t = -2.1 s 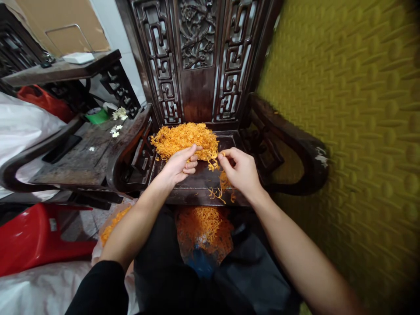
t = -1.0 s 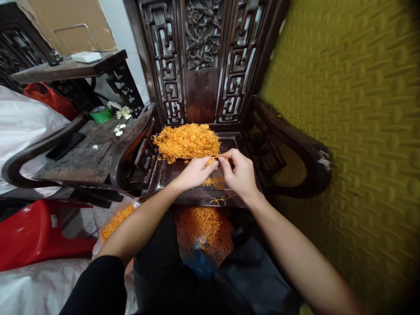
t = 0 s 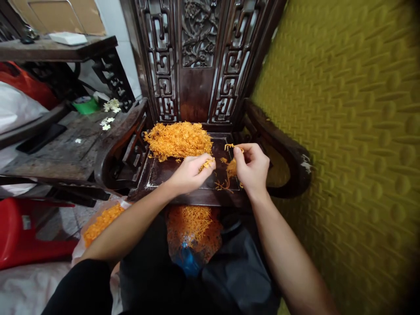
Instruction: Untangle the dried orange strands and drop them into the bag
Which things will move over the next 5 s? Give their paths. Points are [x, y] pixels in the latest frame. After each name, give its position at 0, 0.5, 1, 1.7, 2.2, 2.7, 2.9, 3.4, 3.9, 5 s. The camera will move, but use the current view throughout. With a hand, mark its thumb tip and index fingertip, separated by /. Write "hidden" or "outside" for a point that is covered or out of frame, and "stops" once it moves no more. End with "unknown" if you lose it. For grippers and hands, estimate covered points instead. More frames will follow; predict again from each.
branching orange strand: [229, 168] [223, 177] [223, 172] [231, 173] [232, 171] [215, 178] [203, 173] [208, 162] [204, 174] [223, 184]
handful of orange bits: [207, 164] [190, 152] hidden hidden hidden hidden hidden hidden hidden hidden
left hand: [213, 163]/[213, 170] [206, 150]/[194, 158] [183, 144]/[182, 152] [176, 167]/[171, 162] [189, 165]/[188, 165] [208, 168]/[205, 170] [201, 158]/[200, 157] [197, 152]/[195, 143] [195, 157]/[199, 152] [202, 165]/[192, 166]
right hand: [236, 150]/[235, 150] [241, 145]/[240, 148] [246, 143]/[247, 146] [255, 142]/[255, 145] [270, 138]/[268, 143] [244, 143]/[233, 163] [209, 164]/[212, 165] [219, 156]/[215, 157] [207, 160]/[205, 158] [224, 155]/[227, 161]

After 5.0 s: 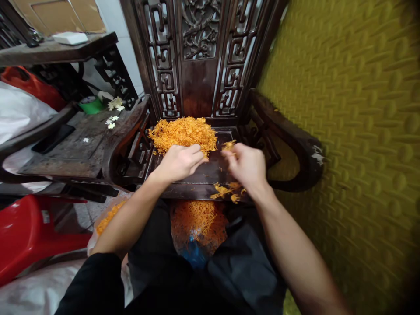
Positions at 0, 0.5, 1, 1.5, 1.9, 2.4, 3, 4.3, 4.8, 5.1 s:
branching orange strand: [228, 179] [215, 182] [222, 194] [215, 184] [226, 172] [223, 186] [229, 170] [260, 179] [245, 184] [234, 188]
handful of orange bits: hidden hidden [155, 130] [197, 160] [196, 155] [199, 161] [203, 169] [130, 159] [116, 231] hidden
left hand: [205, 160]/[196, 162] [203, 149]/[206, 149] [171, 124]/[180, 129] [212, 162]/[209, 161] [210, 155]/[212, 153] unknown
right hand: [228, 150]/[232, 156] [206, 168]/[207, 166] [205, 170]/[212, 175] [212, 154]/[215, 159] [246, 141]/[249, 151] [233, 153]/[238, 162] [255, 131]/[257, 147] [284, 138]/[283, 156] unknown

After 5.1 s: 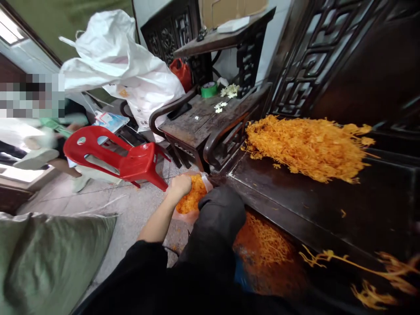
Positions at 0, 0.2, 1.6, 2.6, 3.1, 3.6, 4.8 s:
branching orange strand: [419, 265] [397, 257] [338, 194] [403, 198] [365, 187] [395, 195] outside
left hand: [199, 178]/[198, 181] [242, 178]/[242, 175] [360, 186]/[341, 185] [369, 197]/[397, 182] [369, 184]/[376, 183] [392, 218]/[406, 165] [379, 155]/[347, 164]

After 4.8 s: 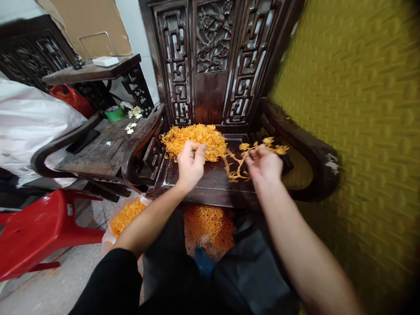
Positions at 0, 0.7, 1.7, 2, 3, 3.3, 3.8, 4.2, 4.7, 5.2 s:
branching orange strand: [244, 157] [231, 168] [242, 179] [251, 175] [232, 181] [231, 183] [227, 177] [219, 179] [219, 173] [225, 188]
handful of orange bits: hidden hidden hidden hidden [198, 160] [197, 160] [193, 154] [190, 149] hidden hidden
left hand: [208, 146]/[203, 154] [228, 168]/[223, 167] [234, 178]/[223, 182] [210, 155]/[218, 154] [201, 158]/[207, 147] [199, 146]/[203, 155] [219, 154]/[212, 163] [191, 136]/[190, 139] [208, 149]/[203, 156] [187, 130]/[184, 137]
right hand: [249, 144]/[256, 151] [234, 146]/[233, 150] [244, 154]/[252, 151] [252, 149]/[257, 151] [219, 160]/[223, 168] [216, 162]/[220, 169] [214, 161]/[218, 171] [213, 167]/[220, 177] [207, 168]/[217, 178] [214, 178]/[224, 188]

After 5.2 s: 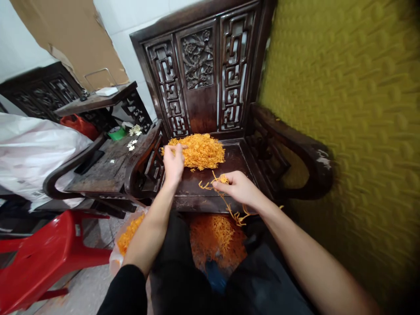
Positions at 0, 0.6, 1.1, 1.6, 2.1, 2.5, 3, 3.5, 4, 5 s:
branching orange strand: [223, 192] [233, 199] [218, 233] hidden hidden hidden hidden hidden hidden hidden
branching orange strand: hidden hidden hidden hidden hidden [198, 131] [208, 115] [215, 76] [205, 124] [221, 65]
handful of orange bits: hidden hidden [113, 201] [135, 237] hidden hidden hidden hidden hidden hidden
left hand: [181, 141]/[180, 148] [224, 178]/[220, 180] [116, 192]/[113, 188] [145, 228]/[141, 227] [170, 178]/[166, 167] [208, 148]/[199, 137] [207, 149]/[198, 141] [201, 148]/[197, 141] [195, 130]/[193, 123] [202, 142]/[197, 131]
right hand: [211, 184]/[222, 193] [215, 185]/[226, 194] [212, 235]/[206, 230] [206, 176]/[205, 170] [205, 137]/[205, 136] [206, 124]/[208, 125] [216, 91]/[223, 90] [227, 42]/[234, 39] [207, 111]/[221, 125] [241, 10]/[252, 23]

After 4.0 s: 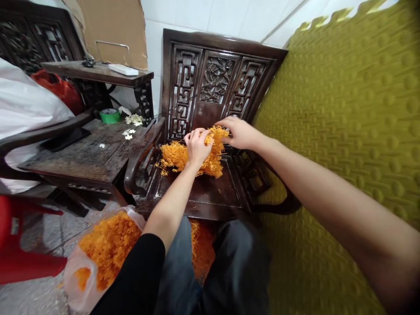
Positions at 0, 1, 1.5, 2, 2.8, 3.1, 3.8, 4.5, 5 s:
branching orange strand: [220, 136] [248, 93] outside [270, 72] [222, 178] [217, 178] [223, 181] [219, 176] [219, 195]
tangled pile of orange strands: [194, 157] [198, 151] [195, 154] [201, 149] [217, 147] stops
left hand: [208, 138]/[208, 132] [208, 150]/[205, 140] [199, 152]/[193, 143] [208, 168]/[212, 155] [226, 166]/[221, 155] [214, 167]/[207, 168] [222, 172]/[213, 157] [215, 152]/[215, 156] [221, 162]/[215, 166]
right hand: [227, 126]/[234, 140] [280, 63]/[279, 74] outside unknown

